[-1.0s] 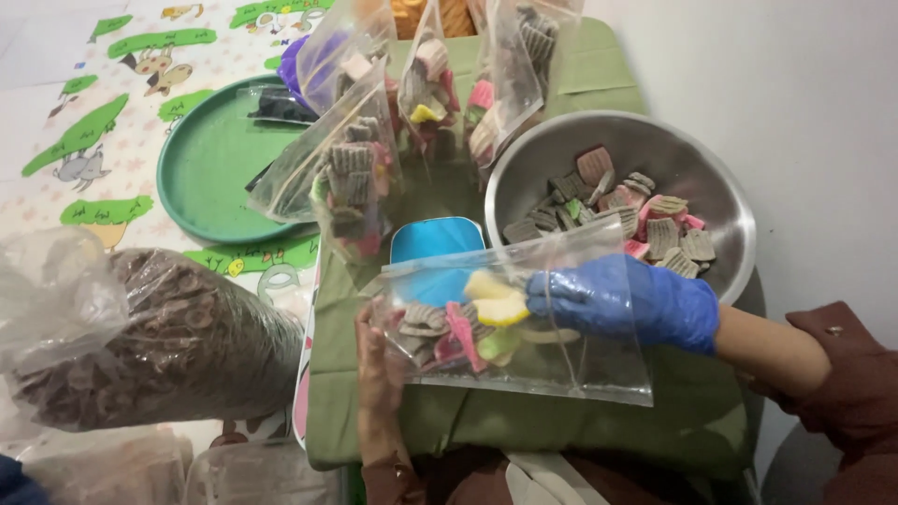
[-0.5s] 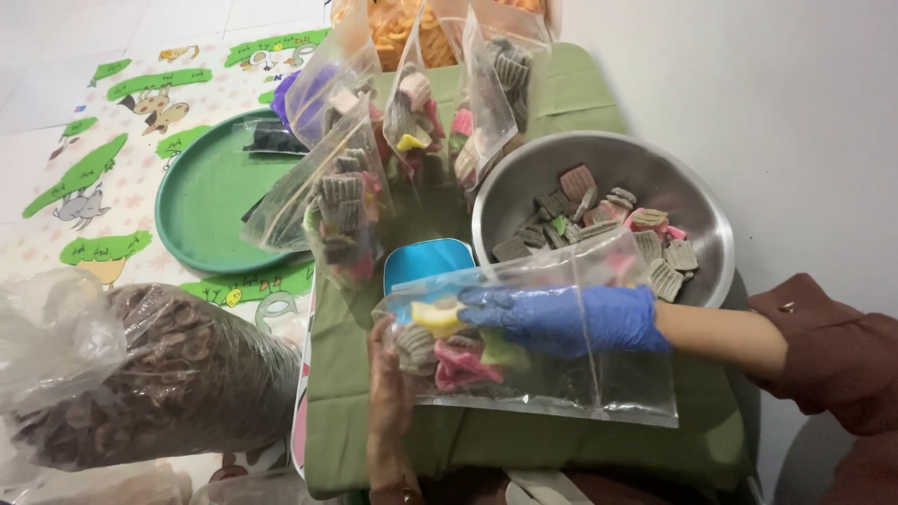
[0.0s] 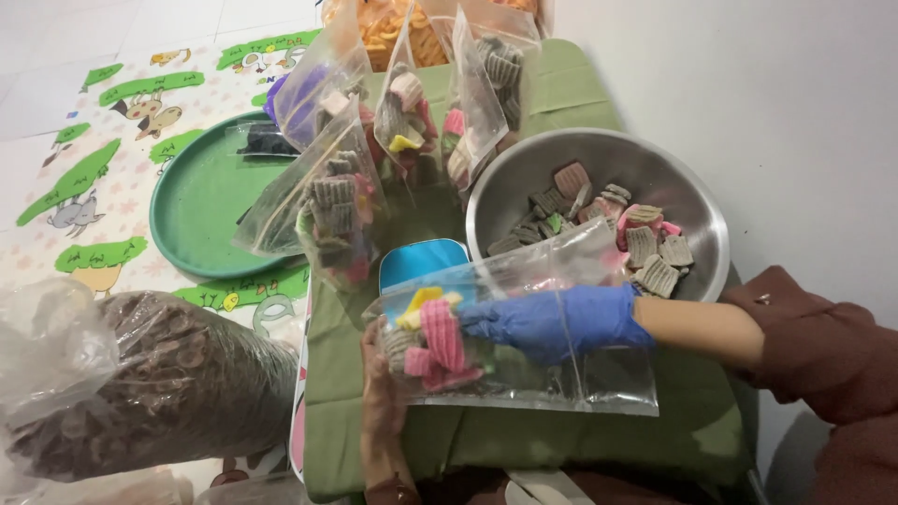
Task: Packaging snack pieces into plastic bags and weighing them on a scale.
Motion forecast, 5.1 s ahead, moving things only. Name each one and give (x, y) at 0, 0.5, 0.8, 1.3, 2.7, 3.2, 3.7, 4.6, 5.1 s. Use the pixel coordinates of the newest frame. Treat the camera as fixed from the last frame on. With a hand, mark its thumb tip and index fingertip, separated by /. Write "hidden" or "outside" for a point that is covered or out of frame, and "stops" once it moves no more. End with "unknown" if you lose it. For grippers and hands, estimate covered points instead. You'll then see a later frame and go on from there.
clear zip bag of colorful snack pieces: (498, 334) (453, 321) (447, 312) (454, 318) (444, 314) (435, 301) (508, 270) (499, 253) (508, 253)
left hand: (382, 355)/(384, 322) (348, 358)/(361, 323) (346, 362)/(354, 327) (338, 369)/(359, 326) (389, 399)/(311, 351) (411, 407)/(361, 374) (456, 382)/(423, 340) (469, 367)/(440, 342) (427, 347)/(417, 347)
right hand: (521, 329)/(443, 326) (545, 287)/(502, 287) (551, 273)/(504, 276) (525, 304)/(500, 327) (540, 291)/(511, 318) (447, 222)/(475, 226) (614, 271)/(684, 214) (548, 365)/(541, 361) (559, 391)/(562, 384)

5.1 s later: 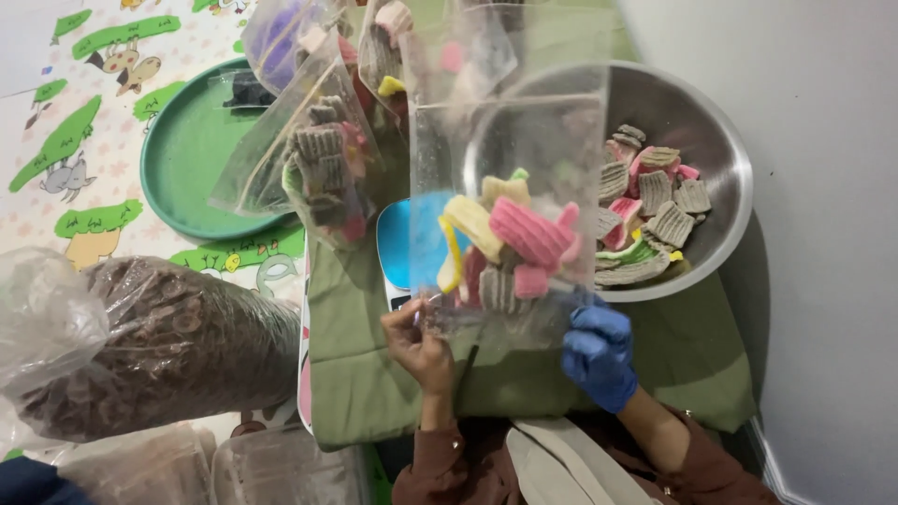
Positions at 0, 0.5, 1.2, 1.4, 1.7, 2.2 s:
clear zip bag of colorful snack pieces: (508, 203) (463, 266) (472, 325) (467, 310) (446, 293) (453, 283)
left hand: (425, 304)/(415, 305) (360, 300)/(392, 281) (355, 319)/(360, 309) (354, 322)/(389, 296) (338, 345)/(359, 299) (355, 325)/(364, 296)
right hand: (562, 344)/(565, 337) (552, 406)/(575, 336) (557, 323)/(517, 312) (538, 291)/(497, 299) (528, 297)/(459, 262) (528, 292)/(468, 280)

